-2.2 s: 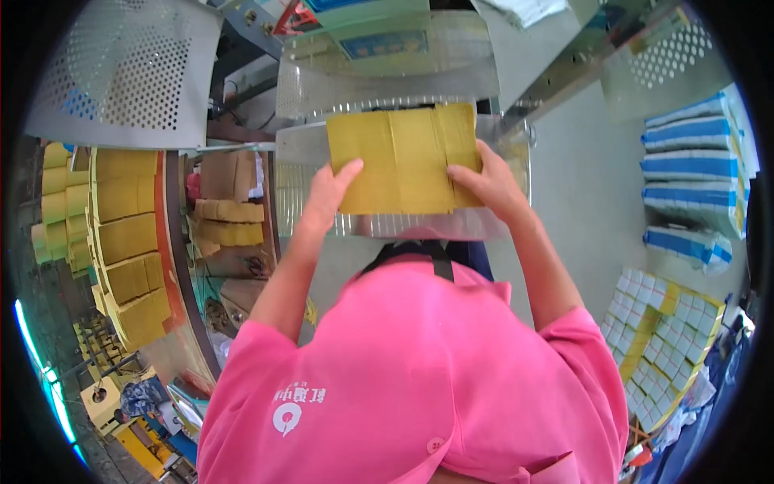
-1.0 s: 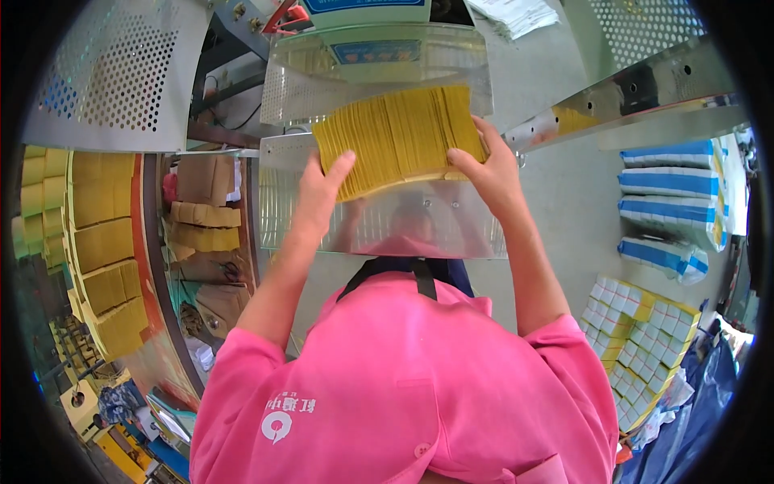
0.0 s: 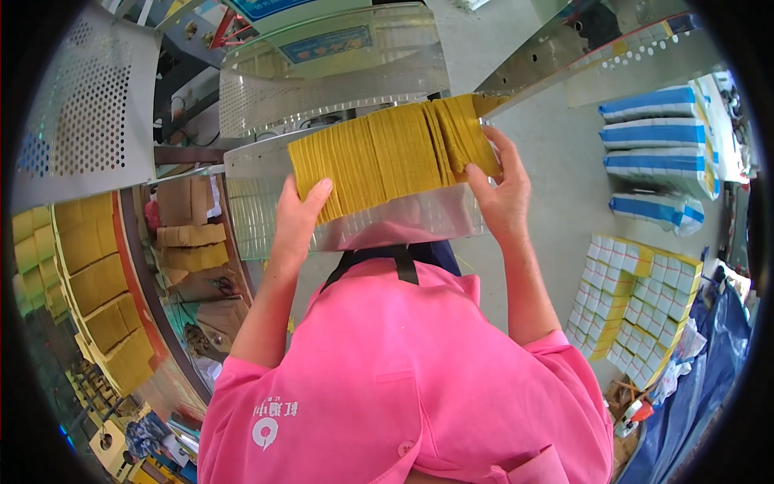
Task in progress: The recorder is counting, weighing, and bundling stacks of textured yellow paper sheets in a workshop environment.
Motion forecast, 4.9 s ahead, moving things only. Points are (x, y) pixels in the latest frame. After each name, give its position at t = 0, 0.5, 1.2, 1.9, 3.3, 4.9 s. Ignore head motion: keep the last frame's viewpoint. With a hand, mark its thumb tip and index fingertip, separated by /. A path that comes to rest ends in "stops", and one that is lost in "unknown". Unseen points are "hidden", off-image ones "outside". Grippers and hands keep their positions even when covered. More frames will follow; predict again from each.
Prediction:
thick stack of yellow paper: (393, 155) (393, 155) (392, 154) (387, 154) (373, 157) (366, 153)
left hand: (324, 182)/(317, 170) (299, 169)/(325, 167) (294, 167)/(316, 163) (292, 171)/(314, 169) (273, 183)/(296, 170) (412, 185)/(418, 165)
right hand: (474, 168)/(488, 132) (470, 170)/(480, 130) (470, 167)/(476, 144) (456, 165)/(458, 154) (435, 171)/(438, 165) (447, 172)/(448, 162)

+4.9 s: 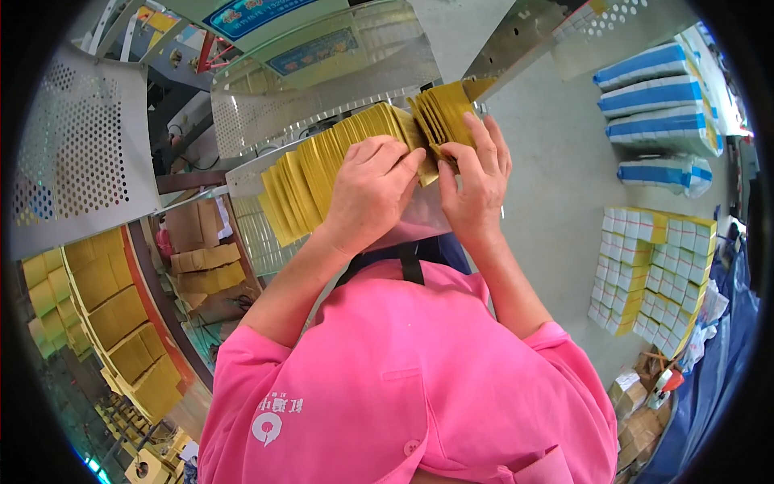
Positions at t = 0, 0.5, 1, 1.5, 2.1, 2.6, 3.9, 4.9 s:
small bunch of embossed yellow sheets: hidden hidden hidden hidden hidden (256, 150) (347, 244) (332, 339)
left hand: (414, 180)/(417, 159) (412, 183)/(414, 162) (407, 184)/(409, 164) (418, 160)/(432, 138) (419, 154)/(425, 143) (190, 197)/(179, 162) (276, 237)/(289, 218) (339, 336)/(330, 320)
right hand: (448, 162)/(447, 152) (446, 169)/(445, 151) (446, 169)/(445, 148) (452, 167)/(451, 152) (473, 159)/(466, 139) (467, 162)/(457, 142) (413, 222)/(416, 174) (352, 300)/(346, 300)

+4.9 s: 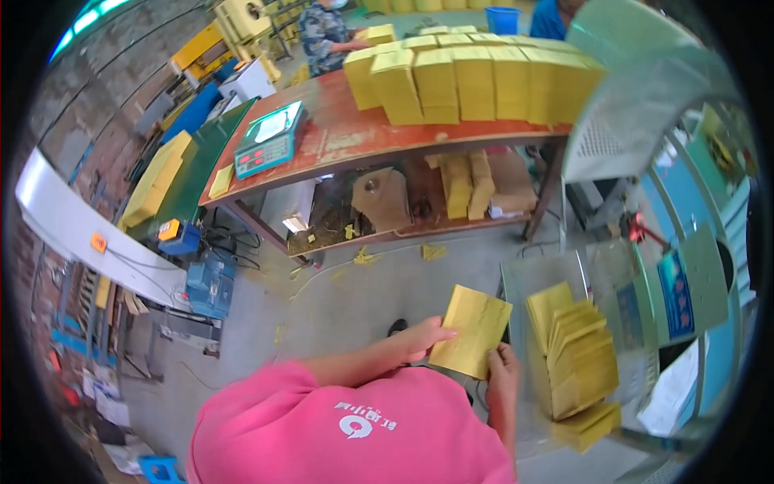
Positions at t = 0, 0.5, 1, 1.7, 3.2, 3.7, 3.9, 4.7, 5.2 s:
small bunch of embossed yellow sheets: (472, 332) (320, 131) (339, 80) hidden hidden hidden hidden hidden hidden
embossed yellow sheet: hidden hidden hidden hidden hidden hidden hidden (638, 372) (616, 386)
left hand: (458, 332)/(466, 324) (314, 136)/(318, 137) (404, 209)/(403, 219) (570, 392)/(586, 395) (567, 406)/(588, 414) (579, 403)/(604, 404) (591, 406)/(606, 411) (651, 342)/(654, 346) (626, 350)/(629, 359)
right hand: (492, 351)/(488, 344) (393, 260)/(391, 259) (415, 279)/(413, 277) (559, 417)/(567, 420) (569, 422)/(575, 433) (568, 434)/(580, 447) (569, 435)/(581, 445) (567, 438)/(581, 438) (569, 438)/(582, 437)

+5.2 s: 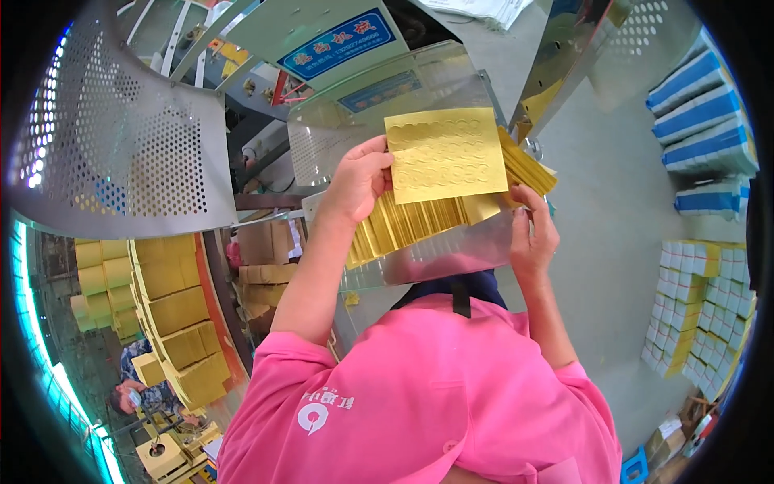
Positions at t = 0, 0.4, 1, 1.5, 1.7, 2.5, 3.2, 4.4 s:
thick stack of yellow paper: (426, 218) (427, 220) (456, 188) (438, 189) (438, 189) (438, 189) (435, 196) (388, 235)
embossed yellow sheet: (446, 155) (448, 162) (407, 243) (462, 268) (468, 272) (433, 267) (426, 288) (207, 426)
left hand: (390, 156)/(408, 138) (394, 159)/(408, 140) (381, 192)/(391, 190) (431, 209)/(441, 207) (434, 204)/(445, 198) (405, 269)/(414, 255) (395, 289)/(404, 274) (221, 429)/(224, 427)
right hand: (522, 210)/(523, 189) (523, 208)/(524, 187) (523, 204)/(524, 186) (505, 224)/(497, 211) (495, 242)/(487, 228) (478, 262)/(474, 255) (519, 208)/(519, 207) (361, 347)/(357, 344)

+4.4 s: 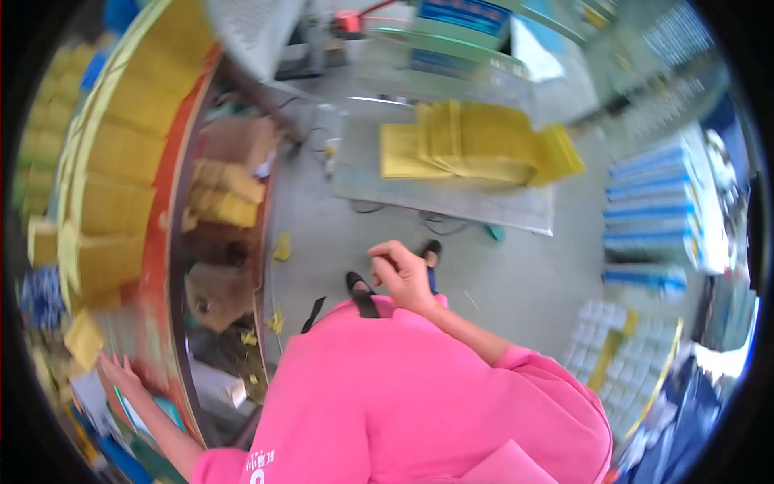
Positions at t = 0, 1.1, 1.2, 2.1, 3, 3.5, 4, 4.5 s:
thick stack of yellow paper: (484, 145) (490, 144) (492, 148) (519, 140) (522, 152) (502, 174) (481, 193) (288, 403)
embossed yellow sheet: (83, 339) hidden hidden hidden hidden hidden (96, 312) (96, 312)
left hand: (99, 350)/(102, 349) (372, 160)/(366, 174) (371, 161)/(363, 174) (488, 161)/(476, 135) (471, 143)/(463, 146) (459, 163)/(432, 163) (444, 191)/(435, 199) (285, 416)/(285, 391)
right hand: (377, 260)/(373, 255) (567, 192)/(569, 176) (562, 186)/(561, 170) (542, 198)/(549, 184) (555, 158)/(555, 147) (542, 167)/(531, 160) (527, 180)/(513, 159) (299, 424)/(253, 402)

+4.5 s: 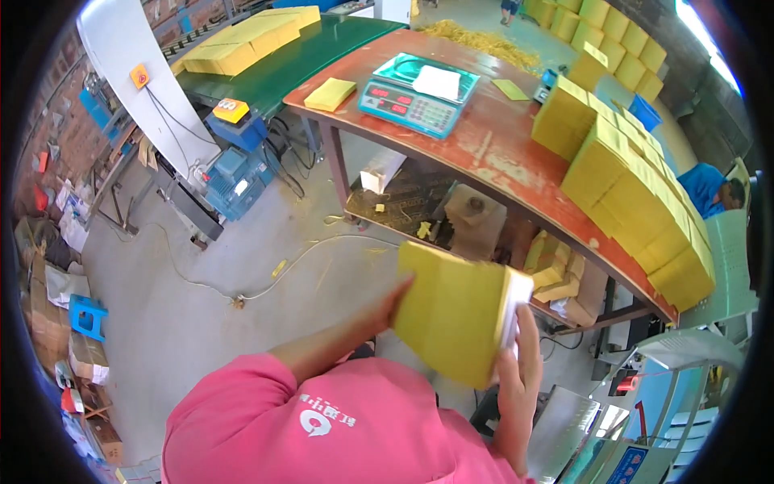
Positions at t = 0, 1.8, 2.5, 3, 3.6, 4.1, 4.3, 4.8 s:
thick stack of yellow paper: (457, 312) (401, 48) stops
thin stack of white paper: (437, 82) (437, 82) (454, 93) (507, 187) (504, 188) (500, 177) (489, 171) (497, 230)
left hand: (410, 277)/(426, 285) (374, 63)/(377, 61) (440, 102)/(441, 92) (455, 176)/(454, 178) (474, 183)/(476, 186) (481, 160)/(485, 156) (475, 157)/(480, 157) (493, 207)/(492, 211)
right hand: (502, 354)/(521, 312) (461, 61)/(467, 63) (470, 108)/(473, 119) (511, 207)/(511, 209) (497, 213)/(498, 210) (497, 188)/(502, 184) (488, 186)/(496, 183) (498, 243)/(499, 241)

